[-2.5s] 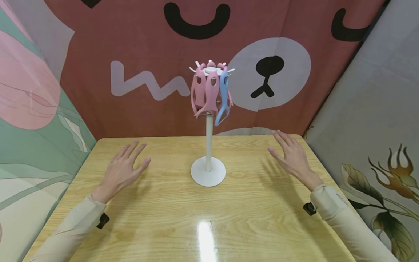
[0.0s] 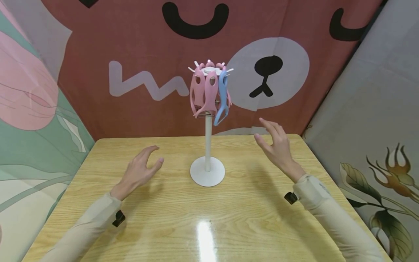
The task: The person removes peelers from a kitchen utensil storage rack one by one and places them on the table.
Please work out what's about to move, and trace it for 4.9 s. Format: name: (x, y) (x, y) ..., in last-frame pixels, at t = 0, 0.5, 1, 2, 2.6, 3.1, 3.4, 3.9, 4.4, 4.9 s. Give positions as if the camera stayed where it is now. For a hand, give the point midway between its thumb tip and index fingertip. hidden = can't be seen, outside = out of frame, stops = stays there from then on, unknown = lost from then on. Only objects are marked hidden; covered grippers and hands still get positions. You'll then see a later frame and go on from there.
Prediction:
left hand: (162, 154) (163, 153) (166, 153) (170, 153) (172, 155) (177, 155) (180, 155) (185, 156) (189, 155) (194, 151)
right hand: (260, 128) (259, 124) (257, 120) (252, 115) (250, 111) (246, 113) (243, 112) (240, 109) (237, 105) (232, 102)

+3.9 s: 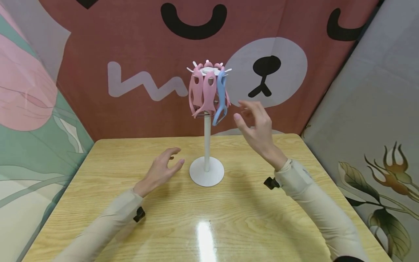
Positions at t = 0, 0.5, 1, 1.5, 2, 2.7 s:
left hand: (184, 156) (188, 155) (194, 151) (196, 150) (203, 149) (211, 147)
right hand: (239, 109) (236, 105) (231, 102) (229, 99) (225, 96) (222, 95)

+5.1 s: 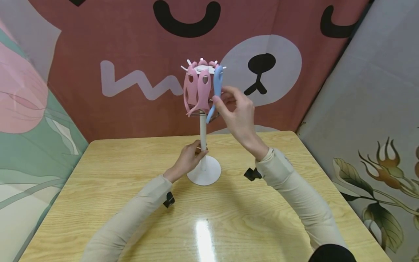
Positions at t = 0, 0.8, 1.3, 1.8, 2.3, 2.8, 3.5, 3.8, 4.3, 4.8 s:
blue peeler: (217, 93) (224, 93) (226, 94) (228, 95) (232, 98) (233, 103) (230, 120) (231, 124) (232, 127) (232, 133)
right hand: (218, 94) (225, 93) (228, 95) (228, 96) (233, 98) (235, 103) (232, 118) (233, 123) (234, 126) (234, 131)

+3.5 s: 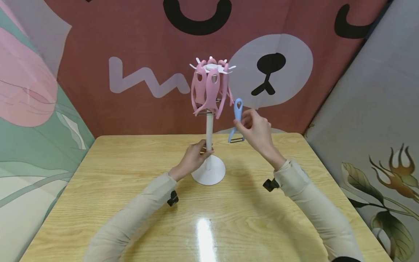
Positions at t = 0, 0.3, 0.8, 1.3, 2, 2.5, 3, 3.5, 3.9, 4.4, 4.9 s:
blue peeler: (238, 120) (238, 124) (239, 128) (239, 134) (237, 141) (237, 145) (237, 149) (237, 151) (237, 155) (238, 160) (238, 165)
right hand: (240, 119) (240, 123) (241, 126) (241, 132) (239, 141) (239, 144) (239, 148) (239, 151) (239, 154) (240, 160) (239, 164)

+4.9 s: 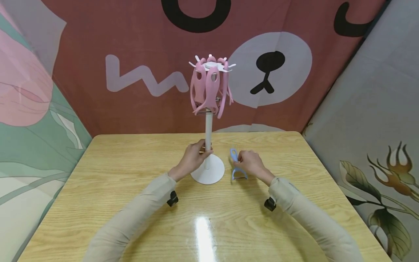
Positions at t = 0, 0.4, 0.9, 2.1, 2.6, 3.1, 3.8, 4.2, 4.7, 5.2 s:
right hand: (238, 163) (238, 166) (239, 168) (238, 170) (239, 171) (239, 166) (238, 160) (236, 158) (236, 156) (236, 153)

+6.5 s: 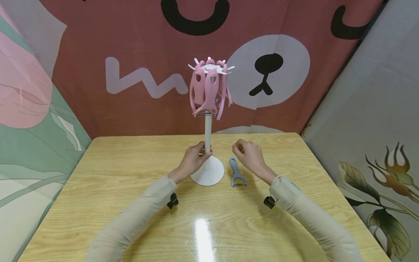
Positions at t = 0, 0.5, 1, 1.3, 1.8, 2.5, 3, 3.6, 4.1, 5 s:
right hand: (235, 147) (235, 143) (235, 136) (235, 132) (239, 122) (240, 106) (233, 94) (228, 88) (225, 87) (225, 87)

